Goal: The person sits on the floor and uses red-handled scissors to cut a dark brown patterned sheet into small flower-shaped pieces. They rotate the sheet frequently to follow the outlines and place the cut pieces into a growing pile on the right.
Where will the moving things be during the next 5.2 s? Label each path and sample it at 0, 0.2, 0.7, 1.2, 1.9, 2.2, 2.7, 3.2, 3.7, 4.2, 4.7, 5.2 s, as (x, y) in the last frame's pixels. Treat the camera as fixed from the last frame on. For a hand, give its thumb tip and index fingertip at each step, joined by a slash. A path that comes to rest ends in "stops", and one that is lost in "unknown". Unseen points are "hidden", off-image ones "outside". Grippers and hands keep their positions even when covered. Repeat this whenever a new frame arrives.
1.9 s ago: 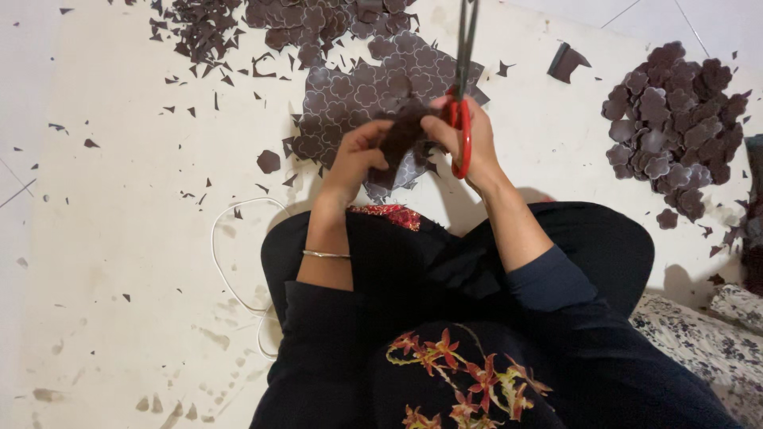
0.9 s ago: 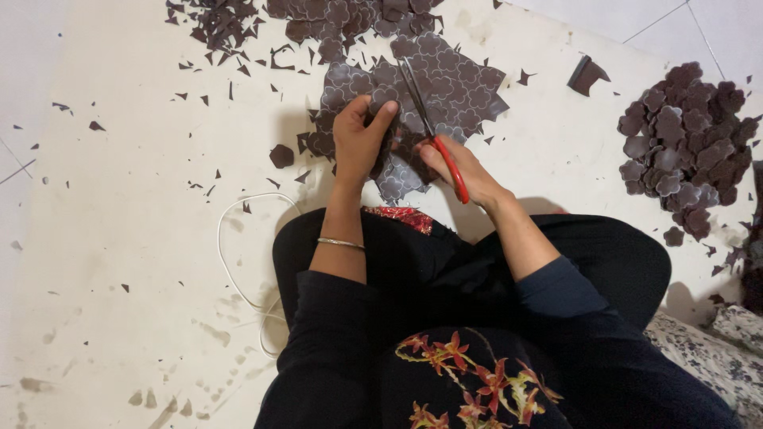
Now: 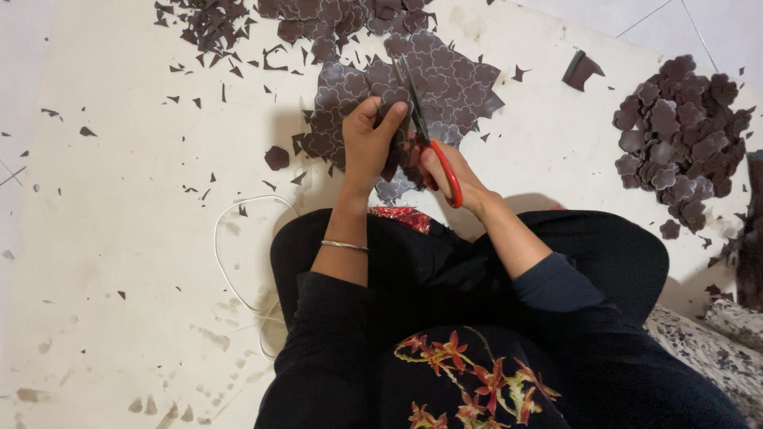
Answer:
red-handled scissors: (426, 137) (421, 130) (416, 133) (419, 141) (433, 150) (456, 127) (502, 125) (482, 150) (451, 155) (435, 159) stops
brown patterned strip: (391, 131) (386, 125) (373, 126) (364, 139) (358, 150) (371, 158) (438, 143) (419, 140) (391, 106) (413, 95) (418, 90) (419, 88)
left hand: (403, 105)/(402, 115) (394, 98)/(395, 105) (383, 101)/(383, 106) (377, 111)/(379, 116) (380, 132)/(378, 133) (390, 143)/(394, 140) (436, 152)/(424, 151) (430, 154)/(431, 144) (406, 144)/(387, 113) (405, 134)/(387, 109) stops
right hand: (423, 145)/(415, 163) (421, 141)/(418, 161) (419, 143)/(423, 165) (425, 153)/(429, 176) (437, 164)/(451, 183) (448, 139)/(445, 160) (468, 146)/(476, 139) (455, 172)/(459, 171) (440, 181)/(440, 166) (428, 188)/(427, 171) (433, 187)/(420, 172) (443, 182)/(422, 178)

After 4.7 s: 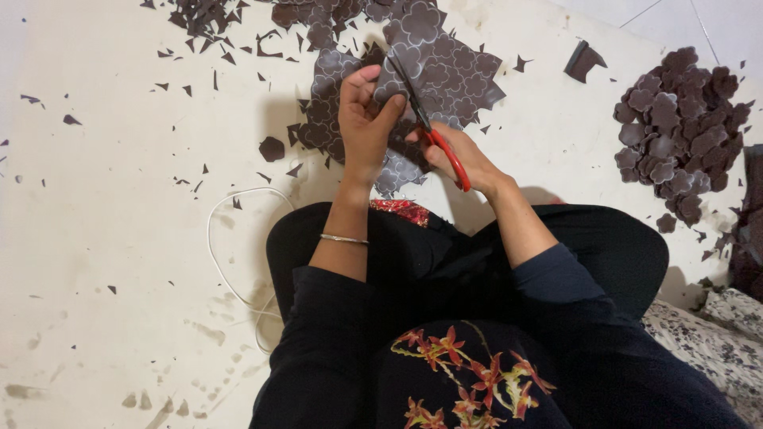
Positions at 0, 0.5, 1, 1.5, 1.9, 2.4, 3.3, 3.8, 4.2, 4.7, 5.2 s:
brown patterned strip: (408, 50) (409, 46) (416, 54) (420, 61) (421, 65) (423, 67) (420, 64) (414, 68) (410, 71) (407, 78) (405, 78)
left hand: (398, 99)/(377, 70) (398, 96)/(378, 67) (394, 95)/(382, 64) (393, 98)/(373, 68) (395, 102)/(375, 79) (394, 103)/(373, 86) (395, 101)/(374, 80) (390, 98)/(380, 87) (388, 100)/(382, 91) (391, 106)/(378, 86) (390, 105)/(377, 86)
right hand: (426, 154)/(413, 142) (436, 146)/(415, 148) (448, 148)/(431, 158) (450, 149)/(437, 163) (457, 150)/(431, 170) (452, 149)/(432, 170) (457, 144)/(448, 165) (448, 151)/(435, 166) (443, 157)/(430, 166) (444, 158)/(426, 164) (442, 159)/(433, 165)

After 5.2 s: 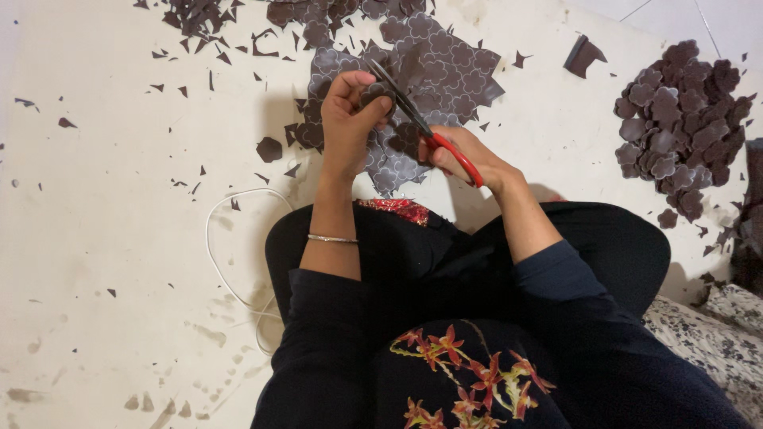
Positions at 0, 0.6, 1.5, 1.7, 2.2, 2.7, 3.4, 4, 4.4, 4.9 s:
red-handled scissors: (429, 132) (431, 132) (430, 138) (428, 141) (430, 151) (433, 153) (440, 148) (457, 130) (461, 139) (441, 180)
brown patterned strip: (401, 72) (398, 77) (399, 88) (399, 97) (405, 117) (406, 129) (412, 143) (413, 155) (414, 163) (414, 172)
brown flower-shaped cutout: hidden hidden hidden hidden hidden hidden (379, 101) (368, 108) (373, 79) (380, 38)
left hand: (385, 99)/(371, 80) (382, 99)/(368, 79) (375, 101)/(359, 80) (378, 98)/(362, 81) (388, 109)/(370, 92) (390, 115)/(371, 95) (392, 112)/(374, 90) (350, 107)/(363, 95) unknown
right hand: (438, 153)/(430, 160) (442, 156)/(444, 164) (442, 161)/(444, 172) (445, 160)/(437, 176) (447, 166)/(444, 180) (448, 172)/(446, 183) (455, 154)/(452, 181) (477, 131)/(448, 166) (481, 139)/(452, 174) (467, 184)/(453, 216)

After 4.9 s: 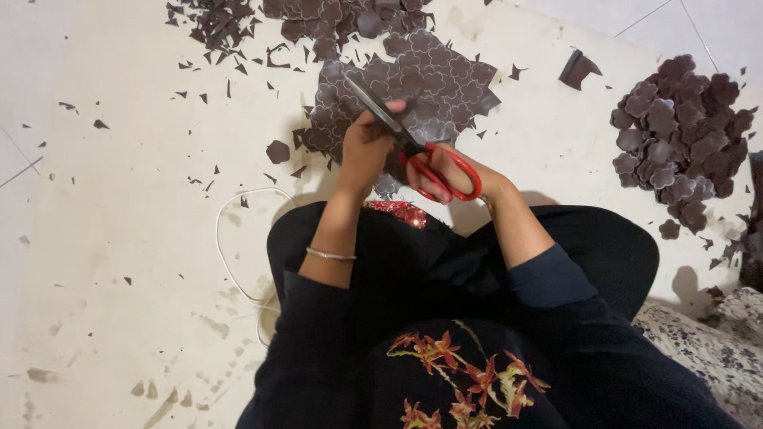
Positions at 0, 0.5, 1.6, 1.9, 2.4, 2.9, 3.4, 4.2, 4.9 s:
red-handled scissors: (411, 145) (443, 108) (411, 127) (400, 128) (394, 126) (396, 129) (396, 128) (409, 114) (382, 131)
brown patterned strip: (391, 145) (389, 127) (350, 111) (345, 101) (342, 99) (343, 99) (342, 97) (340, 95) (330, 104)
left hand: (397, 131)/(399, 100) (379, 131)/(383, 93) (366, 107)/(365, 105) (365, 100)/(365, 97) (366, 99)/(365, 96) (366, 101)/(367, 99) (366, 101)/(365, 97) (357, 95)/(363, 99) (348, 92)/(346, 94)
right hand: (434, 145)/(428, 188) (420, 138)/(416, 131) (403, 142)/(398, 144) (392, 146)/(391, 144) (388, 142)/(388, 150) (397, 141)/(401, 158) (399, 136)/(402, 160) (410, 119)/(405, 143) (374, 148)/(373, 150)

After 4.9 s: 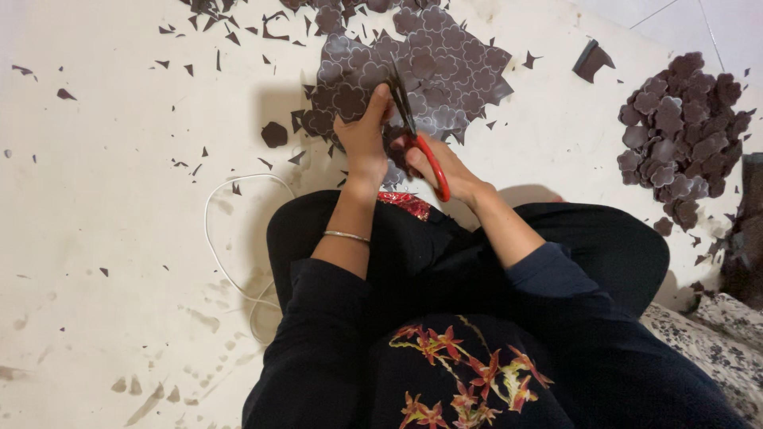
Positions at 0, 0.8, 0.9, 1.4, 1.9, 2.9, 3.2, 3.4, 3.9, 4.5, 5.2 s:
red-handled scissors: (412, 132) (415, 128) (415, 128) (418, 126) (420, 123) (420, 131) (437, 115) (460, 95) (450, 100) (488, 210) (542, 352)
brown patterned strip: (360, 101) (368, 101) (368, 101) (370, 99) (367, 93) (374, 100) (369, 94) (389, 89) (408, 81) (425, 179) (550, 299)
left hand: (381, 89)/(377, 91) (390, 91)/(384, 92) (392, 92)/(385, 94) (394, 91)/(387, 90) (390, 88)/(385, 83) (397, 95)/(390, 93) (395, 95)/(389, 88) (404, 109)/(409, 106) (412, 99)/(413, 87) (436, 202)/(425, 163) (528, 322)/(516, 289)
right hand: (408, 151)/(399, 149) (415, 147)/(400, 146) (417, 146)/(399, 147) (426, 144)/(408, 155) (430, 141)/(421, 157) (434, 147)/(422, 166) (437, 125)/(422, 145) (435, 114)/(436, 116) (427, 121)/(437, 124) (480, 250)/(463, 216) (557, 422)/(499, 335)

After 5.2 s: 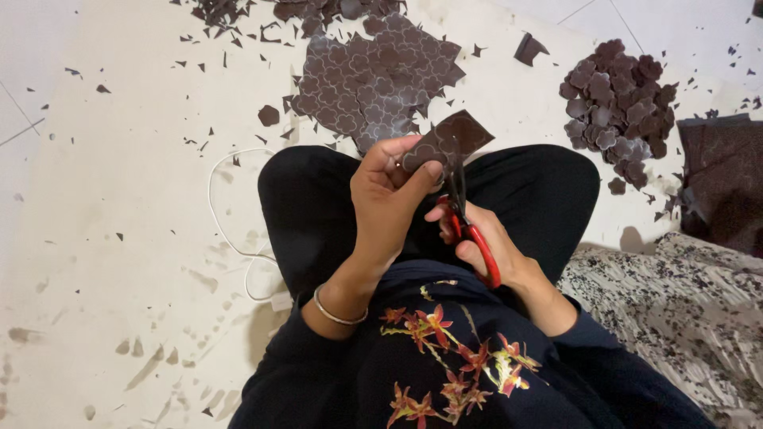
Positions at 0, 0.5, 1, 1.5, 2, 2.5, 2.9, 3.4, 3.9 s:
red-handled scissors: (459, 212) (454, 212) (454, 205) (452, 202) (450, 198) (451, 198) (449, 195) (451, 195) (455, 194)
left hand: (434, 166)/(422, 139) (433, 164)/(417, 148) (434, 164)/(416, 151) (434, 166)/(415, 155) (432, 163)/(413, 154) (433, 162)/(413, 154) (431, 161)/(412, 151) (435, 164)/(417, 154) (437, 162)/(420, 152)
right hand: (465, 250)/(433, 219) (465, 247)/(426, 217) (469, 241)/(428, 220) (473, 241)/(431, 223) (476, 234)/(430, 218) (478, 231)/(431, 219) (477, 229)/(429, 215) (482, 227)/(434, 216) (490, 225)/(433, 213)

